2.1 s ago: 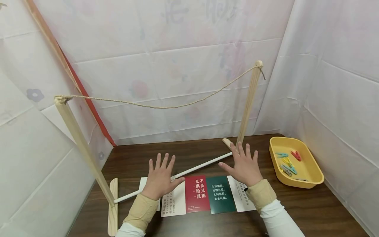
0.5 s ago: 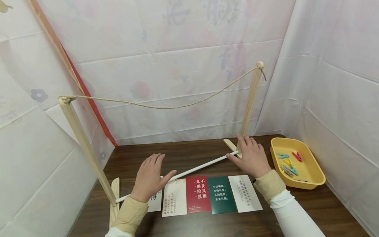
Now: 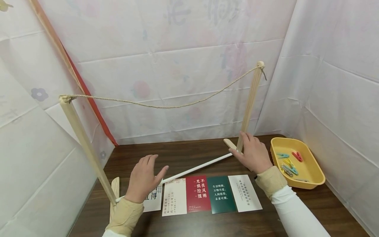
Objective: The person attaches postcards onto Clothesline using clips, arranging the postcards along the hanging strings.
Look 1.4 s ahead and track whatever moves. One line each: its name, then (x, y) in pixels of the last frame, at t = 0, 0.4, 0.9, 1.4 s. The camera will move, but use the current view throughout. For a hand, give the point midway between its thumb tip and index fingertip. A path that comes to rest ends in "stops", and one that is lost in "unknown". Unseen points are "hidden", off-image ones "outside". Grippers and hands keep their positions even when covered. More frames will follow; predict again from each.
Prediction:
left hand: (156, 163) (148, 160) (141, 159) (131, 159)
right hand: (232, 141) (234, 138) (236, 135) (239, 131)

